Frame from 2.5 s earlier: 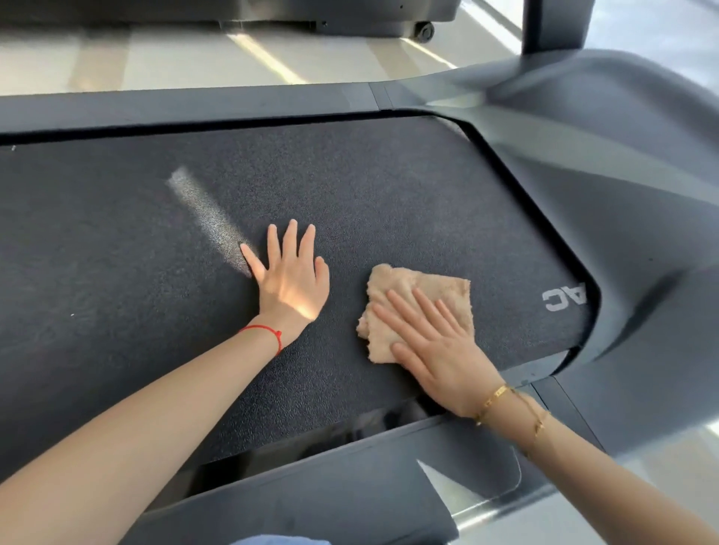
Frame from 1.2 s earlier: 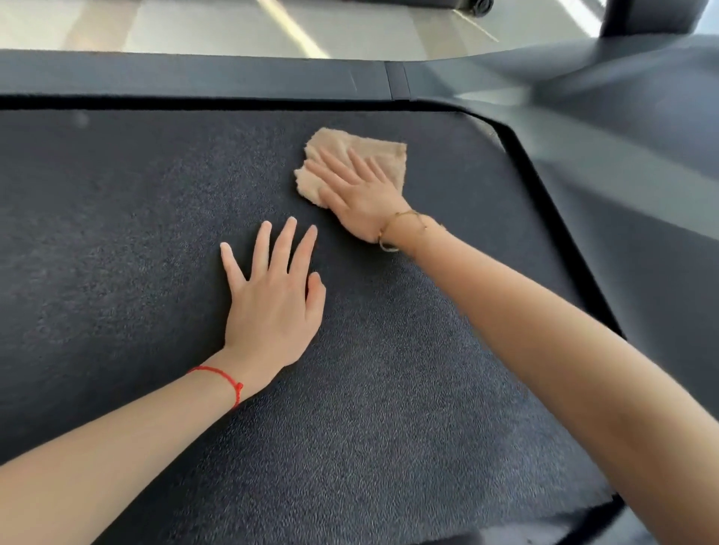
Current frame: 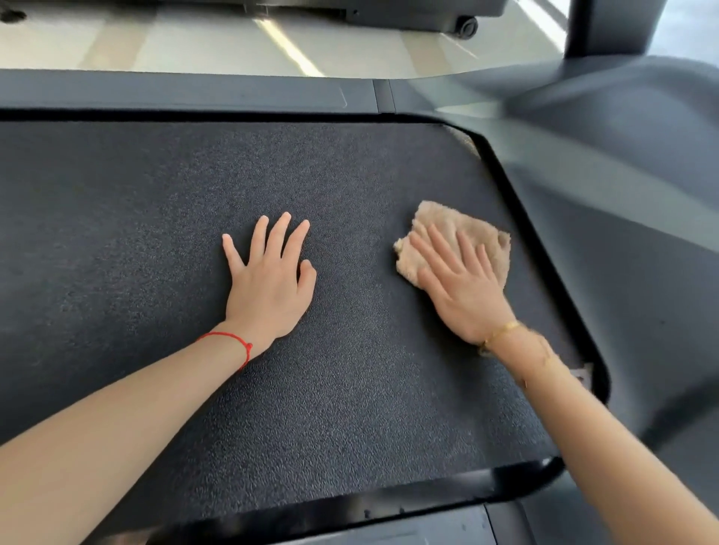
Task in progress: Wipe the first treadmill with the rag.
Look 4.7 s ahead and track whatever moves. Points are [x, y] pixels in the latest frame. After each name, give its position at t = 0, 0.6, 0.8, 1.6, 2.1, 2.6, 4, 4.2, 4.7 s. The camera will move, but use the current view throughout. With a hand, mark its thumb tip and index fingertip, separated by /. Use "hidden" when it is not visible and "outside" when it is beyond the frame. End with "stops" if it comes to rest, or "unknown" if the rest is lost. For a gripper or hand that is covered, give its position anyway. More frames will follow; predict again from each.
beige cleaning rag: [454, 249] [455, 321] [469, 390] [504, 307] [443, 341] [446, 307] [340, 148] [423, 138] [426, 224]
left hand: [304, 261]/[302, 222] [303, 262]/[302, 225] [307, 268]/[303, 230] [314, 281]/[308, 240] stops
right hand: [425, 266]/[417, 231] [423, 342]/[415, 297] [434, 418]/[426, 359] [466, 313]/[469, 275] [415, 365]/[403, 317] [419, 328]/[408, 287] [318, 162]/[306, 145] [395, 147]/[392, 128] [400, 242]/[391, 210]

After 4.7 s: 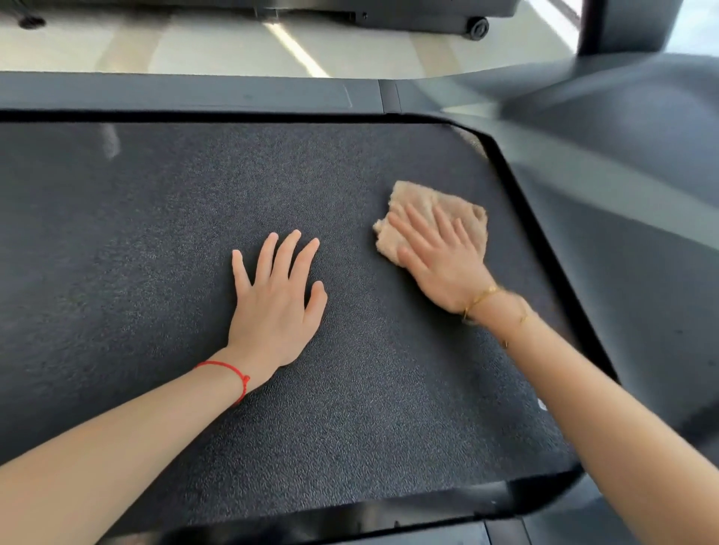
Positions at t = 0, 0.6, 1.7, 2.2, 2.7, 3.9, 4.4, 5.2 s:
beige cleaning rag: [431, 226] [460, 266] [465, 333] [266, 380] [228, 286] [194, 225] outside outside
left hand: [315, 280]/[310, 242] [317, 281]/[311, 240] [265, 335]/[266, 285] [140, 346]/[131, 298] [109, 356]/[96, 306] outside outside outside
right hand: [404, 244]/[396, 212] [428, 285]/[423, 246] [435, 351]/[426, 304] [243, 421]/[209, 379] [203, 320]/[178, 283] [155, 242]/[157, 214] outside outside

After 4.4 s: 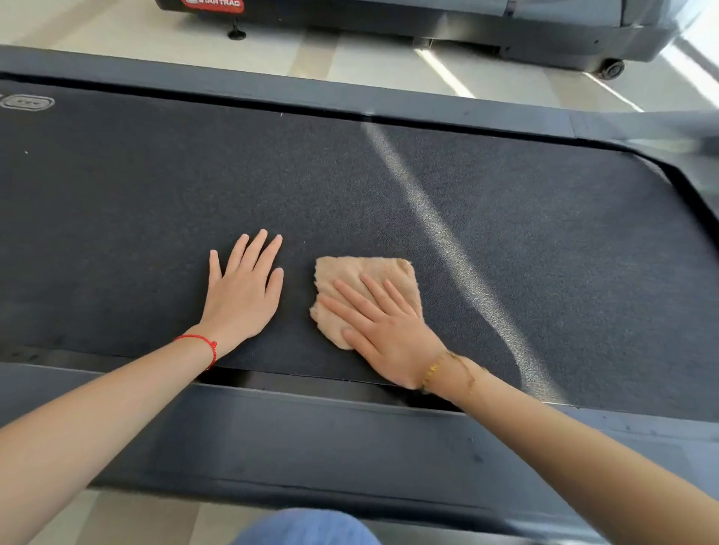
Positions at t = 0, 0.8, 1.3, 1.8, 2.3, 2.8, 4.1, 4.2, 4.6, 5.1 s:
beige cleaning rag: [366, 301] [299, 282] [280, 187] [292, 142] [239, 189] [180, 166] [60, 217] [12, 244] [84, 190] [18, 197]
left hand: [275, 268]/[274, 235] [197, 257]/[193, 226] [189, 251]/[181, 219] [189, 248]/[183, 219] [187, 246]/[180, 216] [87, 230]/[87, 197] outside outside outside outside
right hand: [348, 327]/[328, 295] [284, 301]/[266, 270] [258, 203]/[249, 182] [271, 153]/[268, 136] [225, 207]/[207, 188] [157, 176]/[151, 157] [30, 234]/[32, 207] outside [64, 206]/[62, 178] [2, 212]/outside

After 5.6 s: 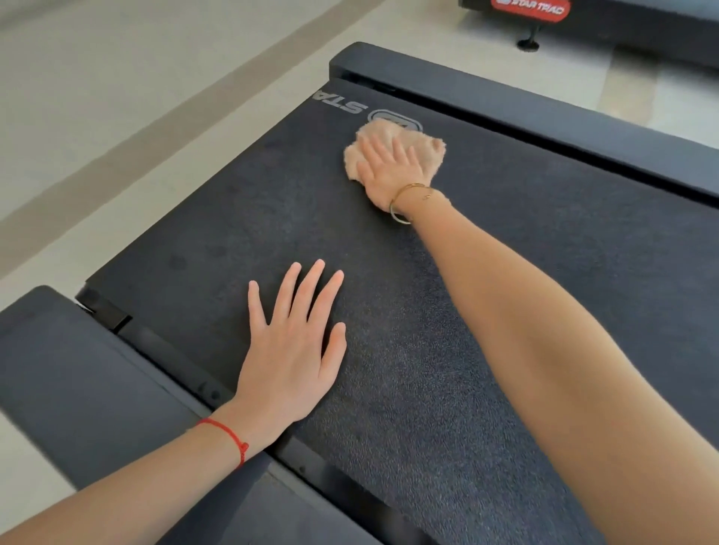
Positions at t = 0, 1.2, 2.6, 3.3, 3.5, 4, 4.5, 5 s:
beige cleaning rag: [394, 154] [472, 209] [391, 274] [380, 321] [424, 265] [414, 316] [471, 340] [455, 216]
left hand: [337, 323]/[332, 275] [340, 324]/[336, 274] [230, 262]/[248, 222] [236, 269]/[250, 226] [238, 270]/[250, 228] [273, 269]/[291, 228] [354, 262]/[367, 220] [354, 264]/[367, 223]
right hand: [364, 162]/[367, 137] [443, 221]/[439, 190] [366, 290]/[363, 247] [347, 338]/[358, 288] [387, 268]/[404, 233] [385, 329]/[395, 281] [438, 353]/[445, 302] [419, 220]/[426, 189]

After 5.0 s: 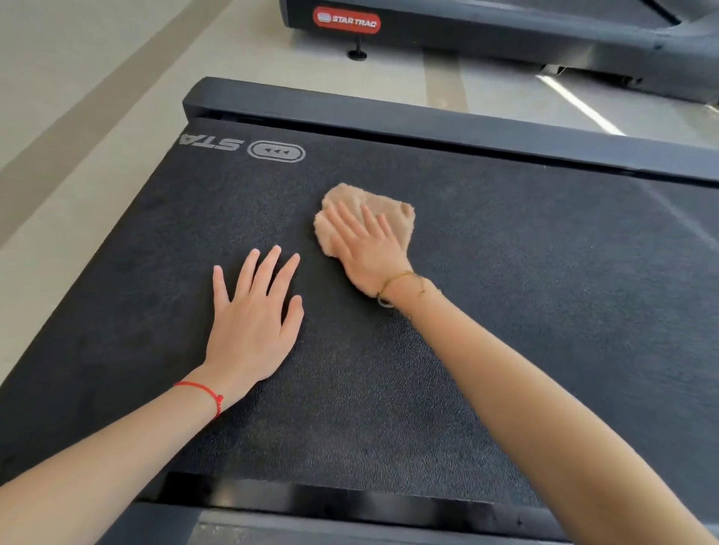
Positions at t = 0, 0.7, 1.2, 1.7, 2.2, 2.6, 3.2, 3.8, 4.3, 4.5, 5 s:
beige cleaning rag: [365, 222] [355, 160] [376, 208] [390, 330] [425, 301] [473, 359] [390, 298] [436, 315] [358, 348] [356, 356] [354, 353]
left hand: [294, 297]/[290, 254] [295, 295]/[289, 255] [295, 295]/[291, 256] [293, 300]/[289, 256] [286, 330]/[280, 283] [285, 336]/[279, 289] [285, 335]/[280, 289] [275, 355]/[269, 305] [269, 363]/[264, 313] stops
right hand: [337, 236]/[331, 206] [330, 164]/[330, 148] [358, 223]/[347, 193] [370, 356]/[354, 312] [396, 317]/[388, 278] [452, 382]/[438, 336] [361, 314]/[351, 277] [410, 326]/[401, 284] [328, 378]/[316, 329] [346, 357]/[347, 304] [345, 351]/[366, 311]

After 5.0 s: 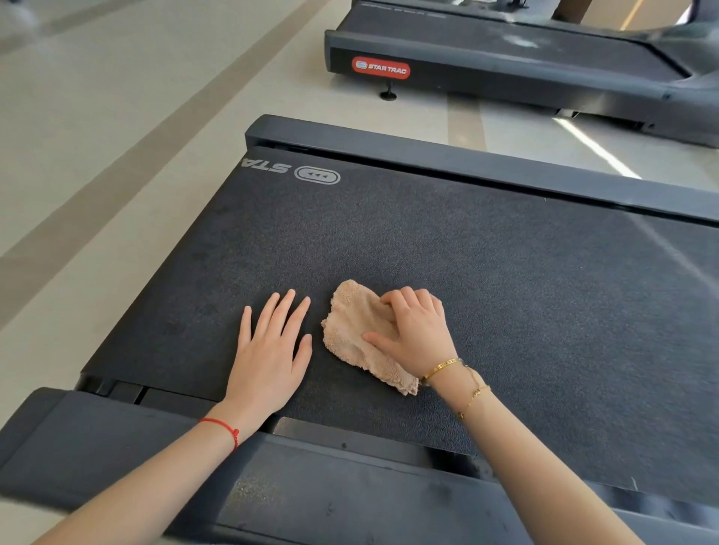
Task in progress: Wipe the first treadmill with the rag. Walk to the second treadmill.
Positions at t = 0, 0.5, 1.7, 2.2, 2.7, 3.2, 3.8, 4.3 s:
beige cleaning rag: [370, 335] [361, 340] hidden hidden hidden hidden outside outside
left hand: [306, 335]/[304, 300] [288, 334]/[290, 313] unknown
right hand: [363, 331]/[382, 303] [362, 325]/[380, 324] unknown

